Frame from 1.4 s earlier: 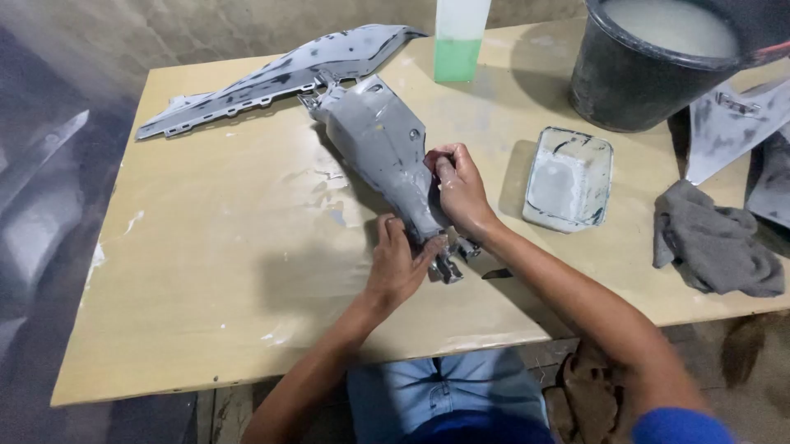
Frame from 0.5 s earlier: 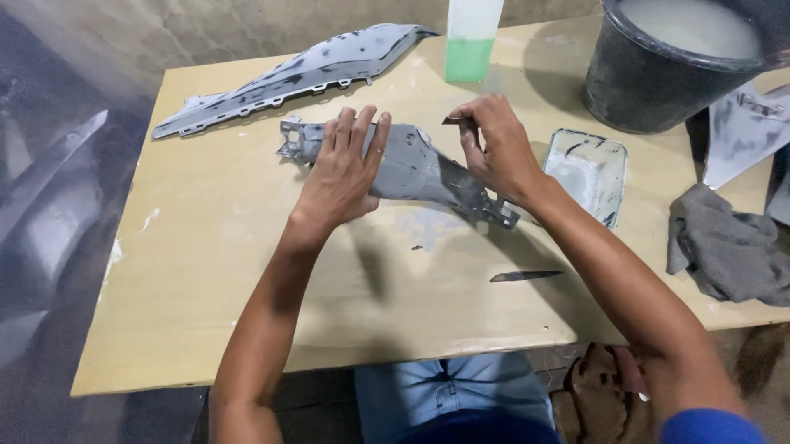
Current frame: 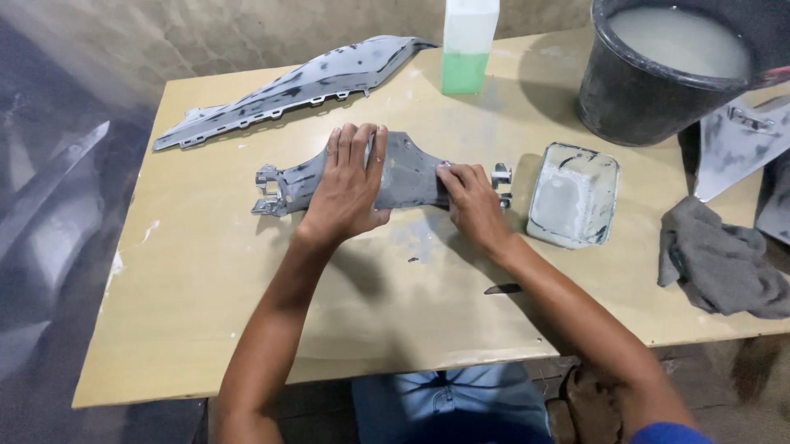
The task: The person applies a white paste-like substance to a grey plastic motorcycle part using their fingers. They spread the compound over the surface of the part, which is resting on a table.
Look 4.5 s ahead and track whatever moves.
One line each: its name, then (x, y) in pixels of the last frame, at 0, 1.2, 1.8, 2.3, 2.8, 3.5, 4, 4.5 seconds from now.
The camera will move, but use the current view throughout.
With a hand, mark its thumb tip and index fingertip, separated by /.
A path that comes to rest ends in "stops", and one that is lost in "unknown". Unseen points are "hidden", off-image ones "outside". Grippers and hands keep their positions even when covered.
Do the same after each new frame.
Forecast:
left hand: (381, 212)/(382, 128) (390, 191)/(388, 134) (388, 192)/(382, 132) (385, 186)/(383, 133) (388, 189)/(384, 129) (389, 181)/(385, 133) (391, 182)/(386, 133) (393, 187)/(386, 132)
right hand: (451, 190)/(439, 170) (447, 178)/(438, 155) (440, 181)/(427, 163) (438, 180)/(428, 160) (405, 188)/(401, 172) (421, 175)/(412, 161) (409, 186)/(404, 170) (428, 170)/(418, 157)

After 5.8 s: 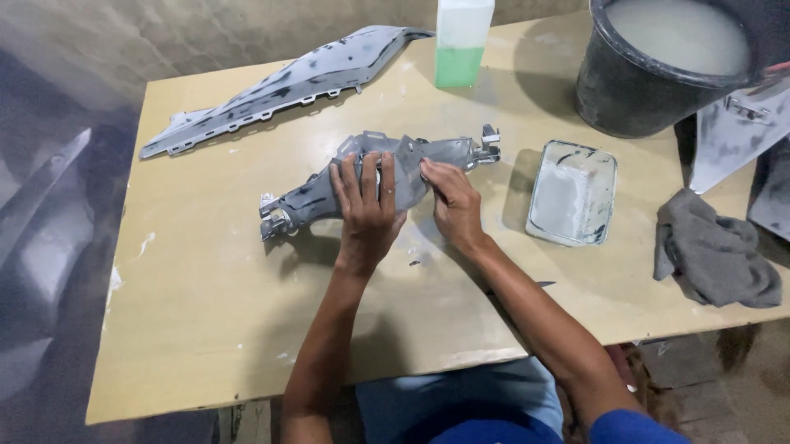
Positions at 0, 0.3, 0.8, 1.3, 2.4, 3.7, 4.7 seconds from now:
grey plastic motorcycle handlebar cover: (378, 175) (380, 176) (380, 173) (379, 174) (378, 172) (391, 154) (382, 174)
left hand: (395, 198)/(388, 155) (399, 191)/(389, 155) (398, 190)/(389, 154) (395, 194)/(390, 155) (399, 187)/(389, 146) (406, 180)/(361, 164) (386, 190)/(387, 162)
right hand: (430, 178)/(418, 165) (428, 182)/(416, 168) (426, 178)/(412, 167) (426, 182)/(412, 171) (424, 184)/(412, 167) (427, 193)/(404, 182) (543, 181)/(540, 174)

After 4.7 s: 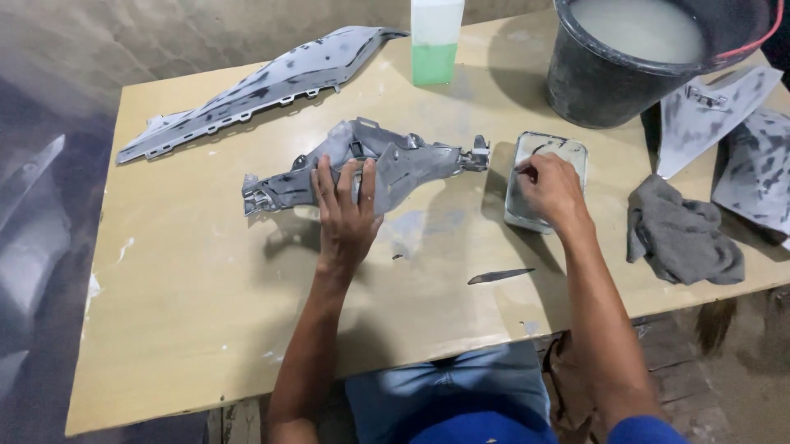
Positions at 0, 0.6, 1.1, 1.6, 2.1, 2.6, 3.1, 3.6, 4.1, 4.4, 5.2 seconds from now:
right hand: (523, 177)/(520, 170) (465, 176)/(455, 162) (409, 182)/(394, 172) (400, 184)/(380, 173) (397, 188)/(379, 173) (416, 181)/(396, 158) (405, 191)/(380, 162) (413, 209)/(386, 185) (413, 213)/(386, 189) (409, 199)/(382, 178) (405, 193)/(376, 172)

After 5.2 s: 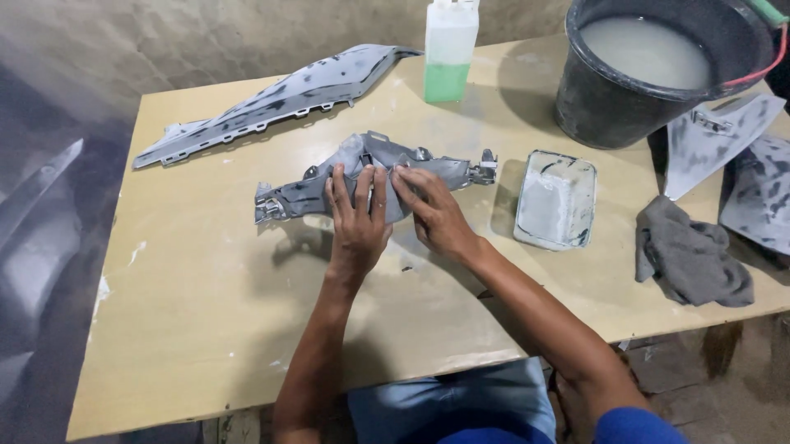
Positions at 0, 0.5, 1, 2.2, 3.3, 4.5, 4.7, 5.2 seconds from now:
right hand: (415, 198)/(388, 177) (416, 204)/(400, 196) (416, 201)/(397, 191) (415, 202)/(397, 191) (400, 187)/(385, 175) (409, 193)/(392, 182) (406, 191)/(388, 179) (412, 199)/(394, 186)

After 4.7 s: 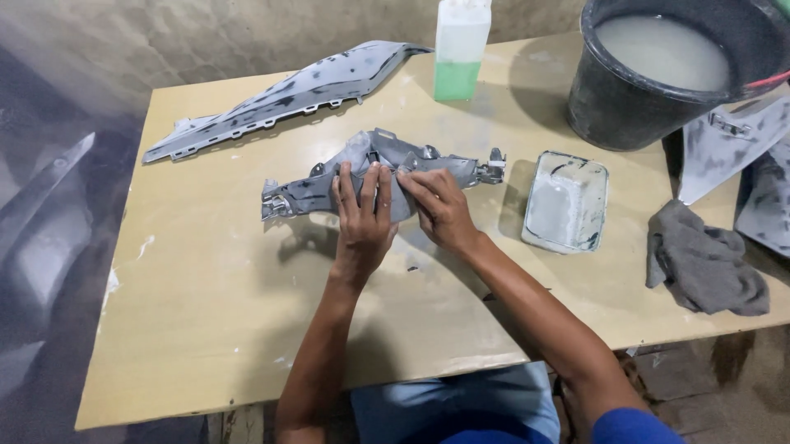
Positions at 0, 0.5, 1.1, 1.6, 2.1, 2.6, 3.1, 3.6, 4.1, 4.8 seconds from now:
left hand: (391, 202)/(386, 168) (393, 201)/(387, 168) (393, 208)/(390, 170) (383, 197)/(389, 170) (376, 193)/(383, 168) (387, 212)/(385, 166) (385, 215)/(384, 162) stops
right hand: (413, 189)/(396, 177) (419, 198)/(402, 185) (421, 193)/(405, 181) (421, 182)/(408, 166) (410, 196)/(396, 186) (412, 187)/(399, 174) (423, 172)/(410, 156) (410, 184)/(394, 166) (421, 176)/(405, 160) (420, 174)/(407, 159)

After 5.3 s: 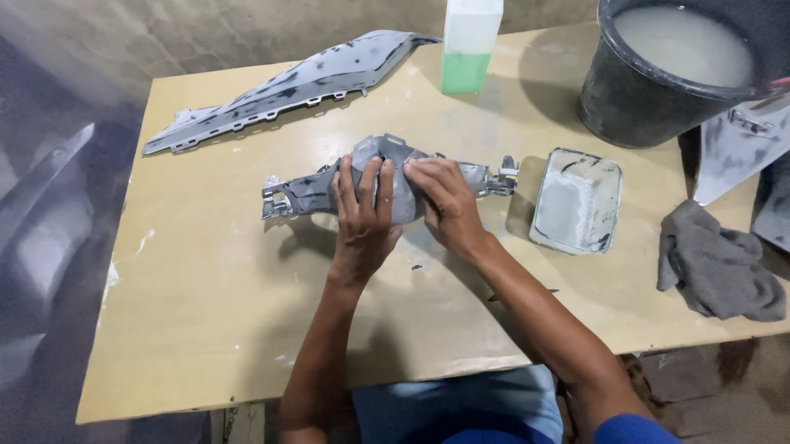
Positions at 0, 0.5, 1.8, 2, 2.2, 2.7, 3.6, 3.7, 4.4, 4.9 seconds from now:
right hand: (419, 184)/(400, 166) (422, 177)/(408, 161) (414, 177)/(396, 158) (419, 177)/(400, 159) (425, 166)/(408, 150) (414, 186)/(394, 171) (419, 175)/(408, 159) (412, 189)/(399, 173) (411, 190)/(396, 175) (429, 194)/(415, 178)

